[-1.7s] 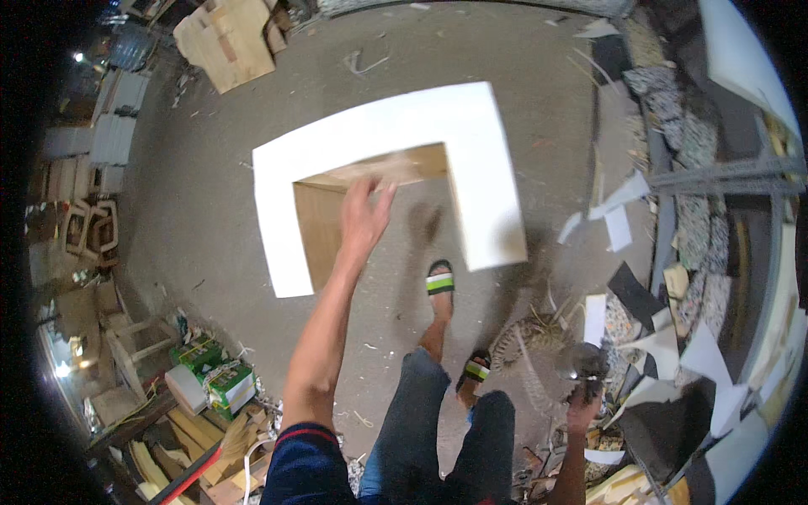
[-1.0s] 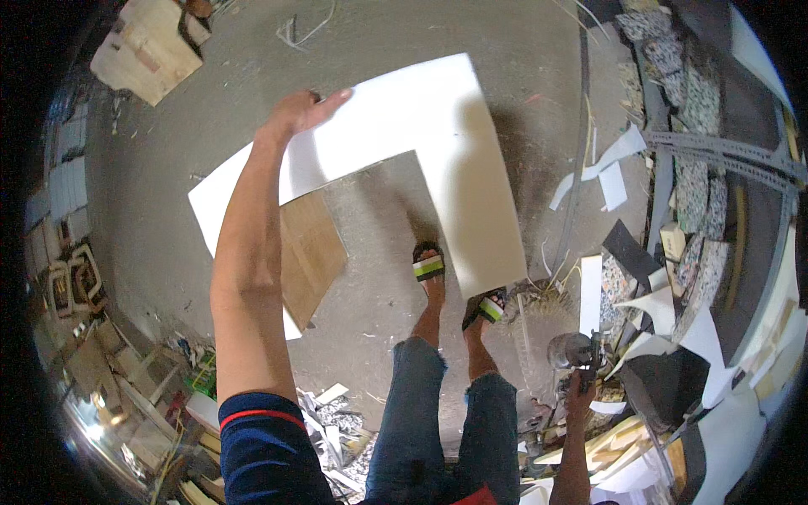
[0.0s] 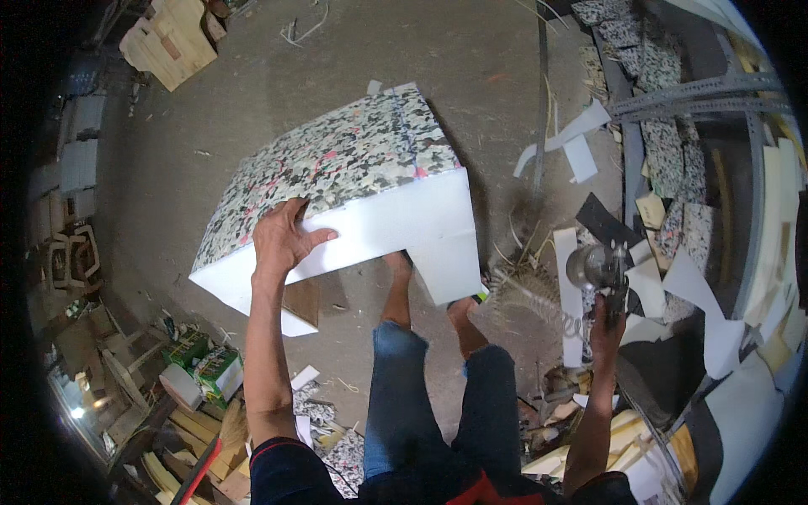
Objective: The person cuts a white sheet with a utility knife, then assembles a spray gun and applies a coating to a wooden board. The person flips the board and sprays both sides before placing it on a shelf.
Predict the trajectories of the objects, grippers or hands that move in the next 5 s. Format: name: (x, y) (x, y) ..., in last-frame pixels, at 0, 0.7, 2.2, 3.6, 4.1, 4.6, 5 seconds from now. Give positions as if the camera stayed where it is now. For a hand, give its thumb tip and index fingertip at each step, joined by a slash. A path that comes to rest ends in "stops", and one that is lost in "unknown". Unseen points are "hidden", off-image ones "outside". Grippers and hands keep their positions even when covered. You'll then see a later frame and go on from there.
foam-covered U-shaped plywood frame: (347, 202) (345, 192) (361, 208) (316, 203) (296, 202) (285, 187) (253, 191)
metal spray gun with coiled hose: (598, 269) (655, 367) (515, 143) hidden (386, 145) (313, 145) (271, 148)
left hand: (339, 234)/(305, 204) (352, 285)/(342, 235) (235, 247)/(250, 252) (228, 220)/(206, 208) (199, 203)/(204, 214) (198, 199)/(209, 210) (168, 200)/(173, 207)
right hand: (601, 302)/(601, 299) (652, 383)/(662, 378) (511, 164)/(531, 151) (391, 197)/(419, 180) (370, 183)/(393, 168) (309, 150)/(334, 134) (281, 175)/(301, 156)

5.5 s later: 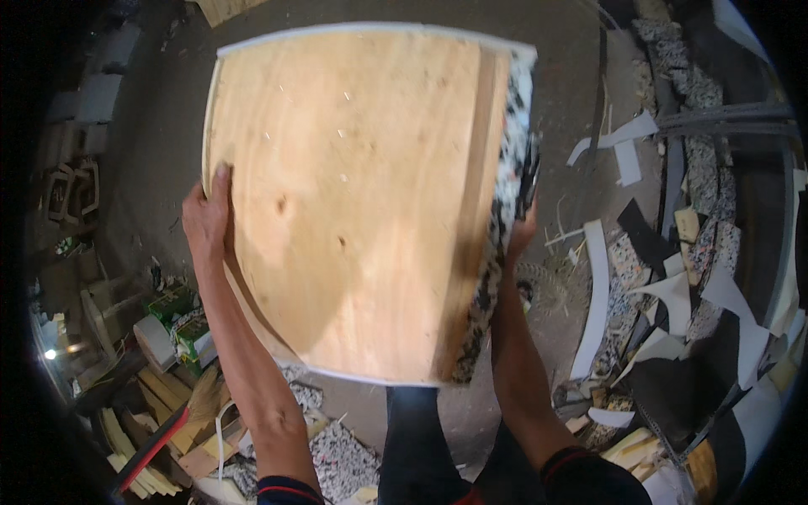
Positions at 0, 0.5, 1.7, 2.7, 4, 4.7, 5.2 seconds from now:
metal spray gun with coiled hose: (530, 170) (568, 171) (615, 106) (613, 86) (646, 157) (639, 280) (610, 369)
left hand: (223, 161)/(219, 184) (259, 101)/(252, 86) (468, 413)/(451, 389) (526, 439)/(520, 437) (529, 444)/(523, 440) (526, 452)/(520, 447) (521, 458)/(516, 454)
right hand: (510, 195)/(534, 181) (573, 199)/(580, 195) (630, 106)/(616, 91) (630, 68)/(619, 77) (665, 147)/(652, 151) (663, 285)/(649, 259) (636, 385)/(620, 343)

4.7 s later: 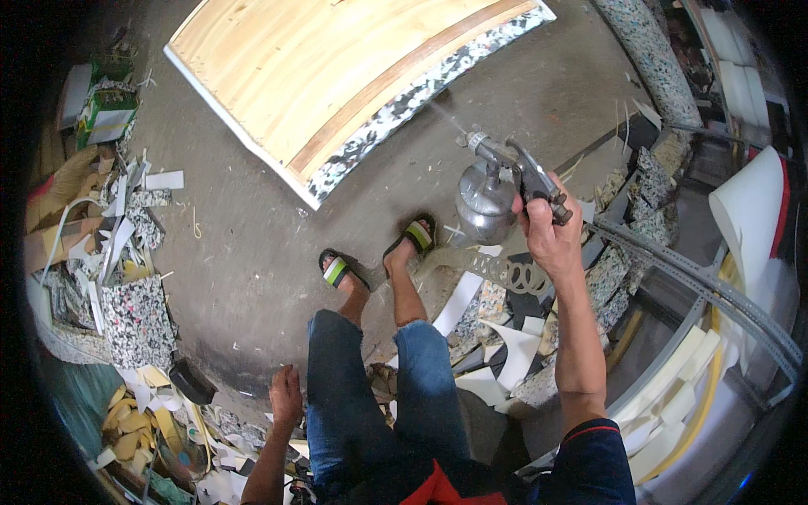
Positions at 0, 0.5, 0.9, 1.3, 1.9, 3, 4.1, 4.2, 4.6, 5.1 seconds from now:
metal spray gun with coiled hose: (500, 189) (424, 265) (401, 280) (433, 256) (403, 284) (396, 280) (395, 289) (379, 304) (307, 320) (262, 330)
left hand: (293, 375)/(290, 367) (286, 382)/(283, 376) (273, 384)/(269, 377) (297, 344)/(296, 338) (331, 213)/(321, 205) (308, 231)/(302, 209) (240, 210)/(297, 201) (233, 183)/(311, 180) (162, 144)/(221, 161) (183, 107)/(264, 138)
right hand: (525, 196)/(520, 187) (448, 289)/(447, 253) (426, 297)/(430, 271) (466, 291)/(464, 244) (420, 323)/(430, 273) (400, 311)/(424, 266) (396, 332)/(425, 296) (373, 344)/(406, 311) (296, 345)/(325, 332) (256, 349)/(282, 336)

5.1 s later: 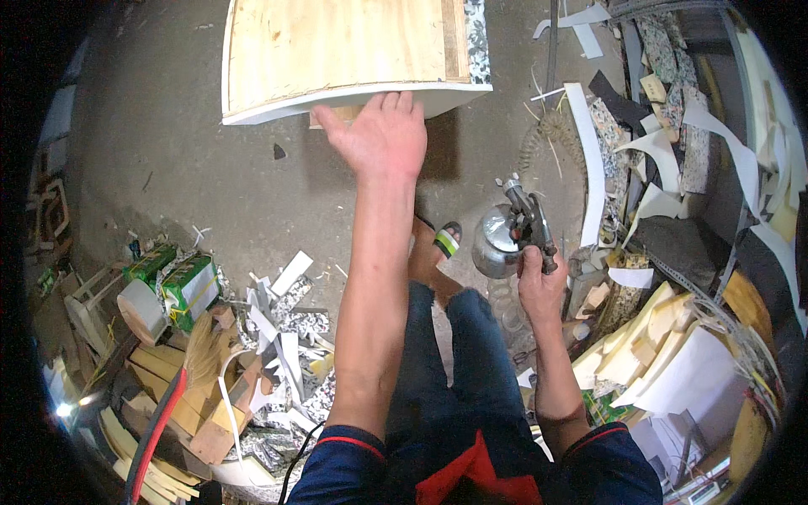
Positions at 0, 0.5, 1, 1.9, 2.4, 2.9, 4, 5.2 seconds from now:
metal spray gun with coiled hose: (513, 231) (512, 190) (489, 179) (412, 172) (386, 185) (404, 182) (245, 198) (353, 160)
left hand: (309, 106)/(387, 94) (335, 254)/(337, 253) (318, 303)/(309, 299) (303, 295)/(296, 293) (308, 292)/(301, 289) (308, 294)/(301, 291) (293, 295)/(289, 294) (280, 279)/(276, 278)
right hand: (524, 245)/(528, 226) (518, 197)/(528, 180) (509, 178)/(499, 183) (415, 184)/(436, 174) (394, 199)/(414, 187) (410, 189)/(429, 183) (239, 214)/(271, 192) (353, 172)/(373, 172)

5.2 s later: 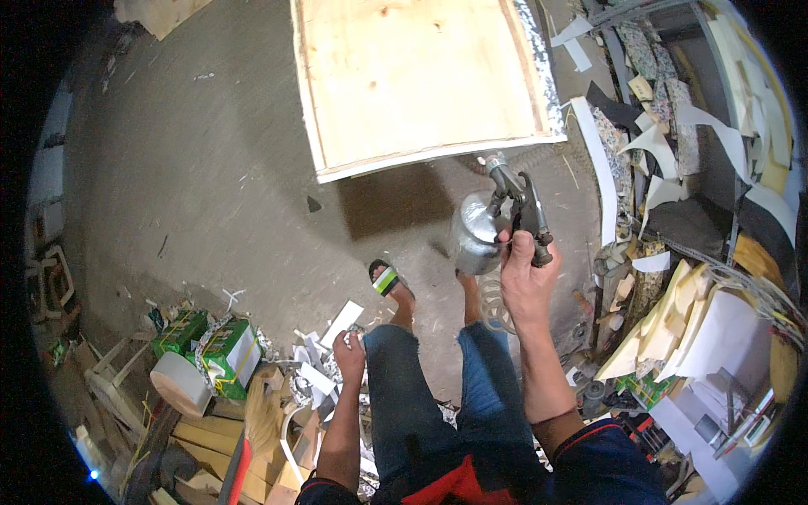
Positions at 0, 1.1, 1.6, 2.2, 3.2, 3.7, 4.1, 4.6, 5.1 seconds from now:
metal spray gun with coiled hose: (495, 217) (605, 166) (571, 169) (463, 187) (468, 205) (482, 213) (594, 183) (659, 78) outside
left hand: (352, 334)/(344, 333) (434, 309)/(421, 312) (407, 309)/(396, 311) (314, 318)/(306, 320) (301, 166)/(301, 151) (286, 195)/(284, 195) (309, 342)/(308, 344) (454, 320)/(447, 328) (515, 225)/(516, 242)
right hand: (512, 230)/(505, 225) (623, 174)/(610, 164) (601, 173)/(582, 173) (489, 188)/(486, 194) (506, 218)/(495, 207) (493, 228)/(501, 200) (600, 201)/(604, 175) (678, 102)/(649, 73) outside

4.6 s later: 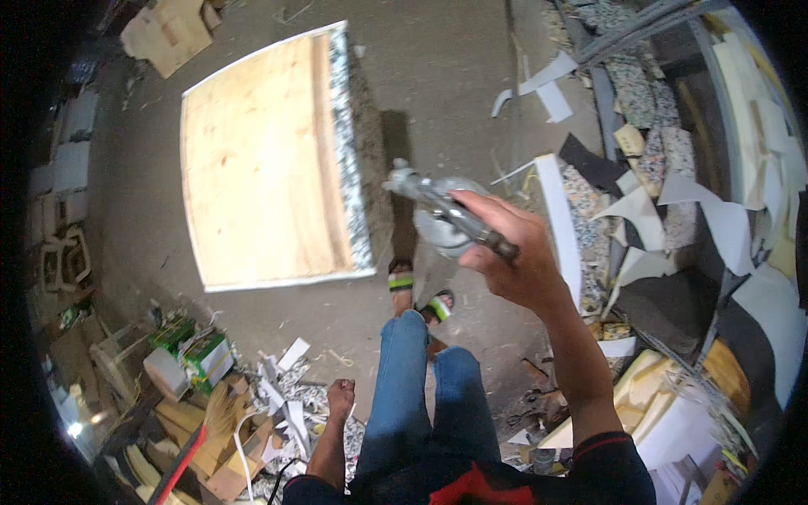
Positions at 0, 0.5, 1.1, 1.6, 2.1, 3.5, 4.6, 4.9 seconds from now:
metal spray gun with coiled hose: (448, 212) (437, 31) outside outside outside outside (208, 23) (186, 38)
left hand: (349, 379)/(346, 383) (399, 314)/(409, 326) (447, 129)/(450, 140) (355, 5)/(346, 16) (352, 22)/(350, 31) outside outside outside
right hand: (452, 263)/(458, 193) (466, 24)/(452, 27) outside outside outside outside (194, 18)/(200, 28) (173, 35)/(183, 41)

